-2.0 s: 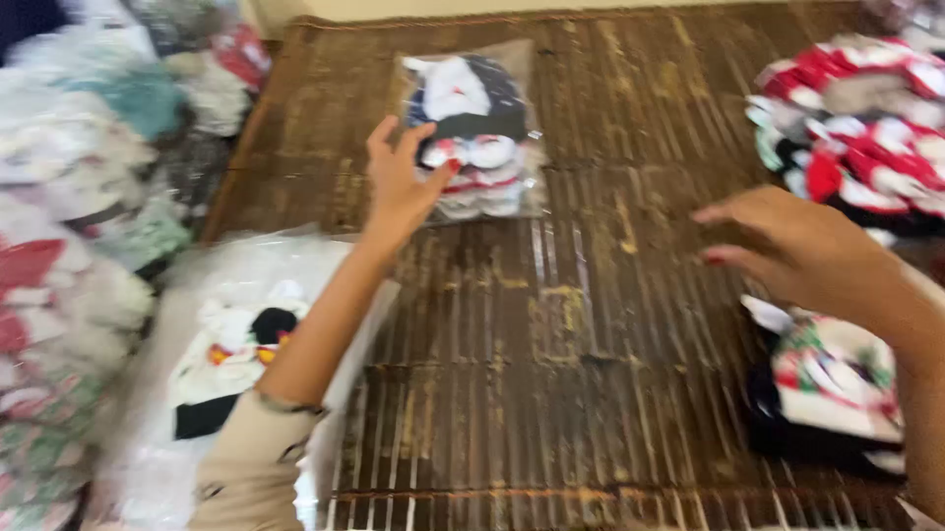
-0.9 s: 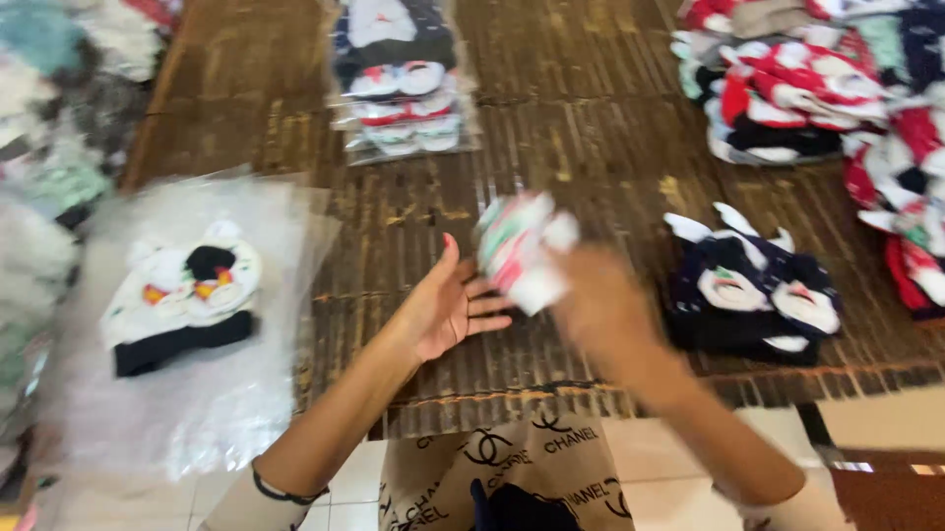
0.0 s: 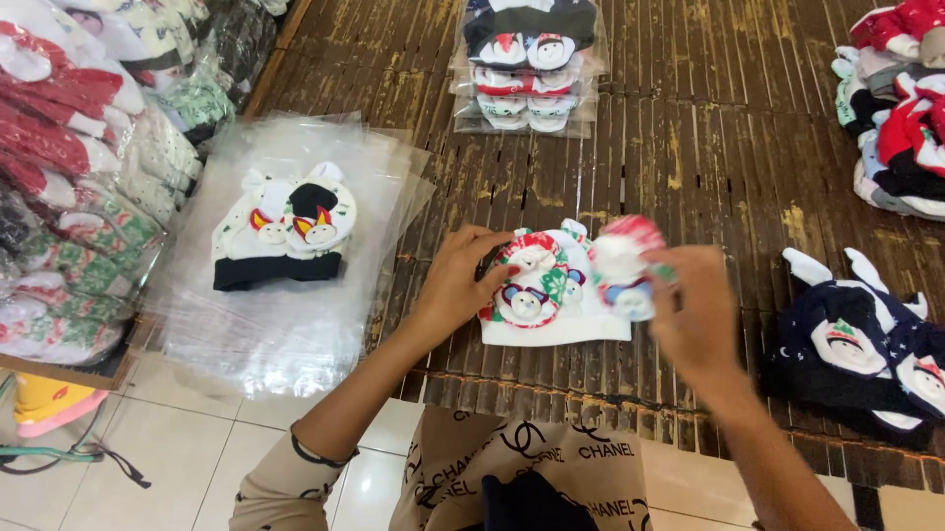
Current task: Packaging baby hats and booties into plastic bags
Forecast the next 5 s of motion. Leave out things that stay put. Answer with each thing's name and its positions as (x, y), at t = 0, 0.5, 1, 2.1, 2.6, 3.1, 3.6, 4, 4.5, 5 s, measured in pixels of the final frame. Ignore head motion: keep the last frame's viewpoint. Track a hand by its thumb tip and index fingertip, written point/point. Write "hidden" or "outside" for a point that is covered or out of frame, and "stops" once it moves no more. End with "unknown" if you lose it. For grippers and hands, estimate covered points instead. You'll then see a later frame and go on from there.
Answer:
white baby hat with red and green pattern: (569, 295) (575, 278) (559, 280) (559, 260) (561, 262) (565, 263) (552, 261) (567, 254) stops
red and green patterned bootie: (529, 280) (553, 282) (642, 279) (535, 321) (534, 320) (557, 313) (556, 322) stops
red and green patterned bootie: (628, 268) (676, 258) (676, 258) (676, 258) (676, 258) (676, 258) (661, 258) (665, 267) (584, 305) (598, 306)
left hand: (511, 271)/(515, 237) (537, 281)/(533, 255) (522, 330)/(527, 312) (510, 310)/(523, 293) (516, 308)/(526, 296) (522, 319)/(529, 303) (557, 313)/(564, 297) (554, 282)/(558, 278) (569, 282)/(575, 277) (569, 296)/(583, 284)
right hand: (657, 273)/(648, 255) (566, 331)/(567, 295) (682, 262)/(671, 257) (549, 346)/(535, 312) (536, 331)/(538, 319) (537, 353)/(535, 342) (654, 303)/(654, 266) (690, 304)/(691, 277) (563, 355)/(545, 329) (589, 319)/(584, 294)

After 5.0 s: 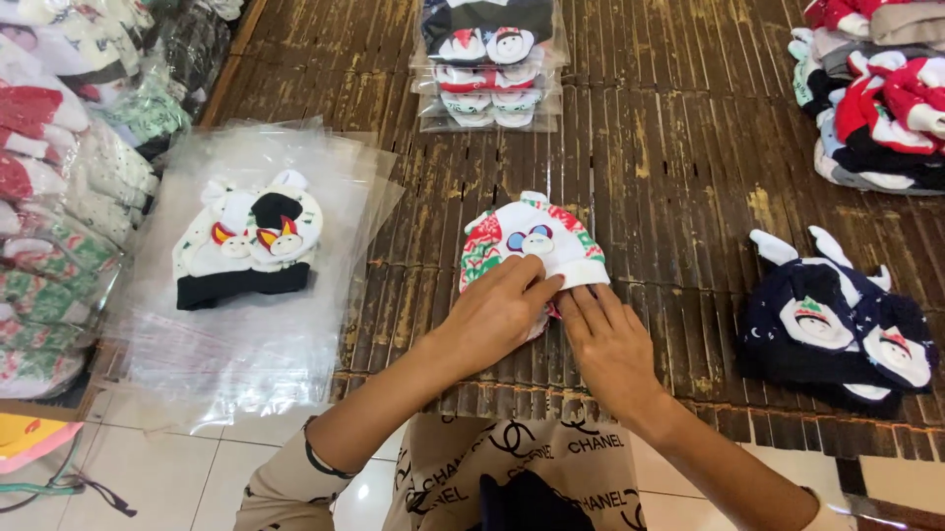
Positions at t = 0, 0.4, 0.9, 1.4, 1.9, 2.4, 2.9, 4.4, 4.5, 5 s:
white baby hat with red and green pattern: (534, 248) (530, 247) (526, 248) (522, 248) (523, 250) (524, 261) (520, 261) (537, 261) stops
red and green patterned bootie: (536, 326) (536, 326) (530, 316) (511, 328) (520, 338) (501, 341) stops
red and green patterned bootie: (571, 303) (581, 303) (560, 308) (574, 303) (565, 311) (563, 324) (561, 322) (573, 321) stops
left hand: (543, 295)/(556, 283) (530, 312)/(540, 303) (507, 335)/(509, 334) (496, 352)/(508, 336) (526, 299)/(532, 272) (446, 256)/(446, 253) (346, 218)/(346, 224) (344, 249)/(338, 218) (340, 251)/(343, 210) (339, 259)/(334, 209)
right hand: (566, 317)/(559, 292) (639, 304)/(616, 289) (561, 287)/(541, 275) (606, 274)/(582, 264) (573, 284)/(568, 276) (584, 318)/(566, 295) (579, 309)/(568, 289) (387, 221)/(402, 214) (392, 215)/(395, 227) (357, 229)/(368, 225)

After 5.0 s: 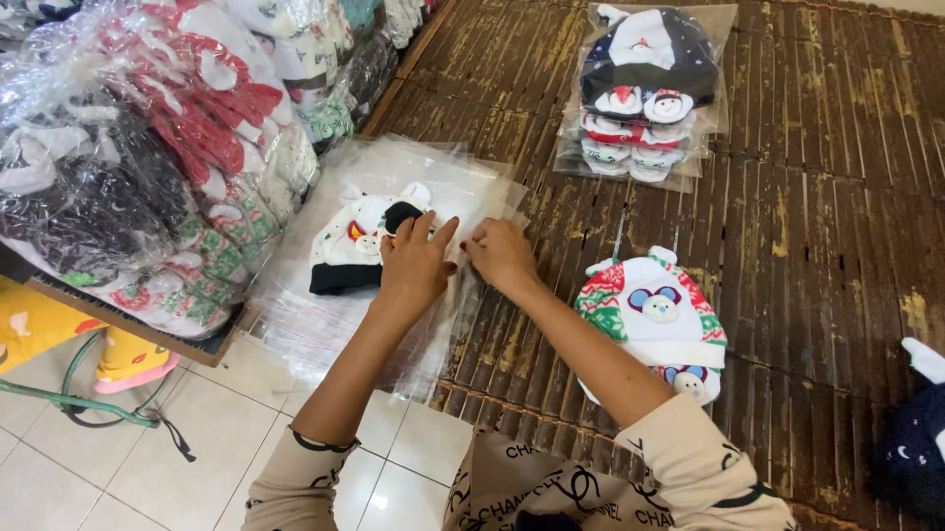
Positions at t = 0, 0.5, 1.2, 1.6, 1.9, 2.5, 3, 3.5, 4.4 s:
white baby hat with red and green pattern: (653, 310) (653, 310) (653, 310) (650, 304) (644, 305) (725, 373) (721, 366) (777, 352) (750, 340)
red and green patterned bootie: (591, 389) (591, 389) (591, 389) (591, 389) (614, 377) (729, 464) (725, 450) (810, 455) (790, 416)
red and green patterned bootie: (691, 383) (691, 383) (691, 383) (691, 383) (700, 376) (815, 442) hidden hidden hidden
clear plastic bag: (456, 277) (451, 275) (562, 268) (587, 259) (580, 257) (618, 263) (614, 286) (610, 253) (646, 254)
left hand: (448, 270)/(453, 222) (432, 260)/(438, 236) (465, 251)/(459, 215) (587, 360)/(609, 326) (594, 341)/(608, 330) (672, 322)/(672, 320) (709, 370)/(711, 364) (657, 293)/(670, 287) (697, 333)/(722, 298)
right hand: (468, 245)/(476, 242) (468, 247)/(475, 234) (651, 202)/(662, 171) (724, 264)/(717, 241) (694, 319)/(697, 311) (784, 387)/(801, 338) (671, 463)/(724, 370) (789, 438)/(816, 390) (747, 414)/(768, 372)

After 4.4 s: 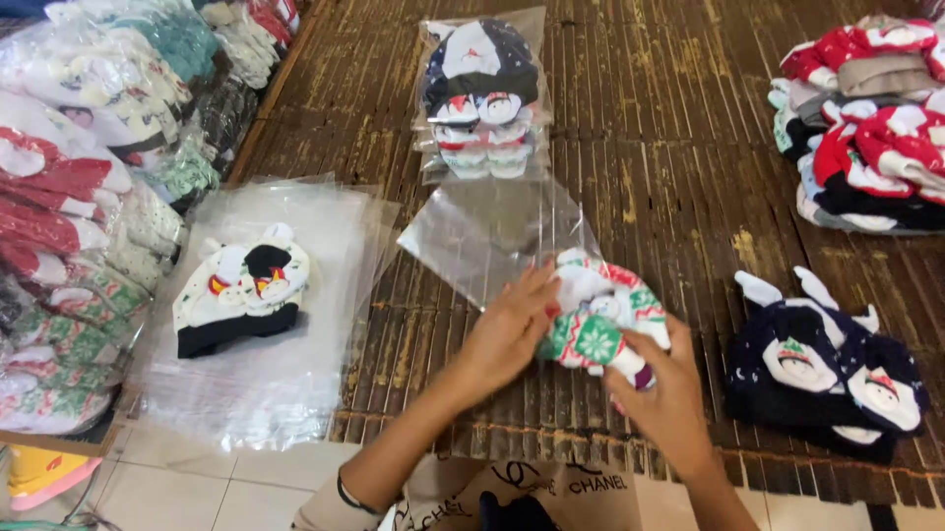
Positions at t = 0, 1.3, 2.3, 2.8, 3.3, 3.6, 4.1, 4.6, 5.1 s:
white baby hat with red and green pattern: (602, 307) (560, 309) (553, 289) (560, 296) (554, 277) (552, 271) (543, 243) stops
red and green patterned bootie: (632, 369) (545, 395) (527, 351) (532, 357) (539, 335) (546, 329) (521, 302) (506, 302) (511, 301)
red and green patterned bootie: hidden (599, 368) (583, 348) (591, 354) (584, 327) (584, 324) (574, 293) stops
clear plastic bag: (499, 248) (522, 255) (546, 253) (553, 282) (551, 270) (551, 263) (544, 267) (539, 285) (543, 281)
left hand: (543, 313)/(559, 276) (564, 344)/(569, 300) (510, 364)/(512, 291) (508, 357)/(503, 331) (512, 341)/(517, 317) (541, 335)/(551, 299) (539, 337)/(554, 299) (516, 413)/(532, 338) (479, 301)/(481, 314)
right hand: (609, 374)/(618, 332) (601, 360)/(616, 273) (595, 368)/(585, 292) (631, 352)/(632, 321) (608, 332)/(623, 328) (582, 383)/(582, 365) (541, 344)/(539, 292) (546, 423)/(536, 381) (646, 268)/(637, 284)

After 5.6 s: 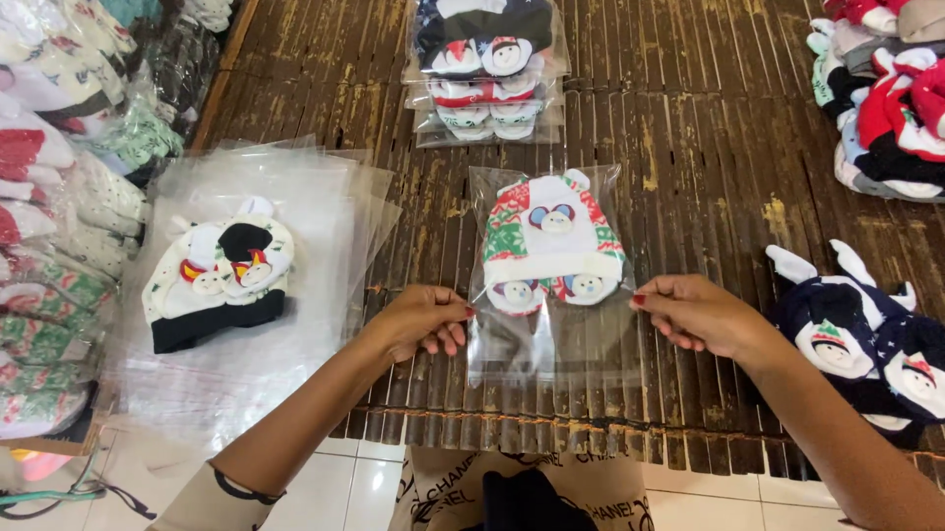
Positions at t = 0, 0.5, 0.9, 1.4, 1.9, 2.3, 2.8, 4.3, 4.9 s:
white baby hat with red and green pattern: (552, 230) (563, 225) (549, 242) (543, 239) (543, 239) (553, 240) (569, 220) (588, 147) outside
red and green patterned bootie: (515, 296) (524, 267) (515, 301) (499, 287) (499, 290) (507, 293) (525, 249) (534, 234) (459, 48)
red and green patterned bootie: (588, 288) (604, 264) (584, 301) (566, 301) (564, 301) (574, 305) (609, 254) (624, 234) (520, 33)
clear plastic bag: (552, 273) (563, 252) (550, 260) (541, 269) (543, 269) (551, 268) (571, 239) (589, 163) outside
left hand: (466, 310)/(467, 314) (476, 294)/(474, 295) (456, 321)/(461, 323) (475, 241)/(455, 242) (485, 260)/(476, 255) (472, 318)/(466, 256) (476, 274)/(475, 190) (509, 218)/(488, 186) (450, 32)/(430, 1)
right hand: (643, 298)/(640, 305) (665, 282)/(652, 284) (642, 329)/(632, 326) (602, 292)/(626, 257) (612, 323)/(608, 328) (630, 334)/(624, 340) (680, 273)/(674, 271) (682, 235)/(695, 215) (557, 17)/outside

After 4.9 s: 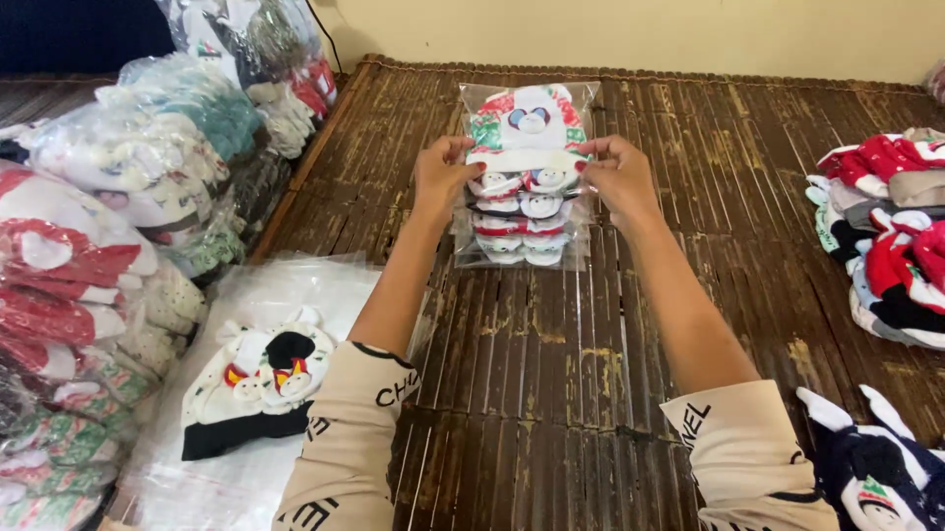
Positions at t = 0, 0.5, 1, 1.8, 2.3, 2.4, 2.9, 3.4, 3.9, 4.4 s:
white baby hat with red and green pattern: (527, 128) (526, 133) (544, 164) (544, 164) (544, 164) (544, 164) (544, 164) (544, 164) (544, 164) hidden
red and green patterned bootie: (551, 178) (549, 173) (556, 198) stops
clear plastic bag: (527, 143) (525, 147) (535, 182) stops
navy baby hat with snowman booties: (880, 487) (880, 487) (880, 487) (880, 487) (908, 488) (903, 483) (903, 469) outside (597, 451) (582, 450)
left hand: (488, 170)/(472, 146) (485, 153)/(460, 144) (540, 155)/(517, 116) (553, 167)/(547, 139) (558, 186)/(565, 165) (596, 255)/(608, 227) (661, 510)/(686, 499) (648, 512)/(684, 504) (501, 370)/(493, 349) (544, 465)/(530, 394)
right hand: (581, 166)/(583, 144) (608, 192)/(617, 176) (851, 362)/(839, 332) (893, 407)/(878, 374) outside/(868, 470) outside/(901, 474) outside/(942, 501) outside (624, 508)/(581, 460) (628, 449)/(637, 426)

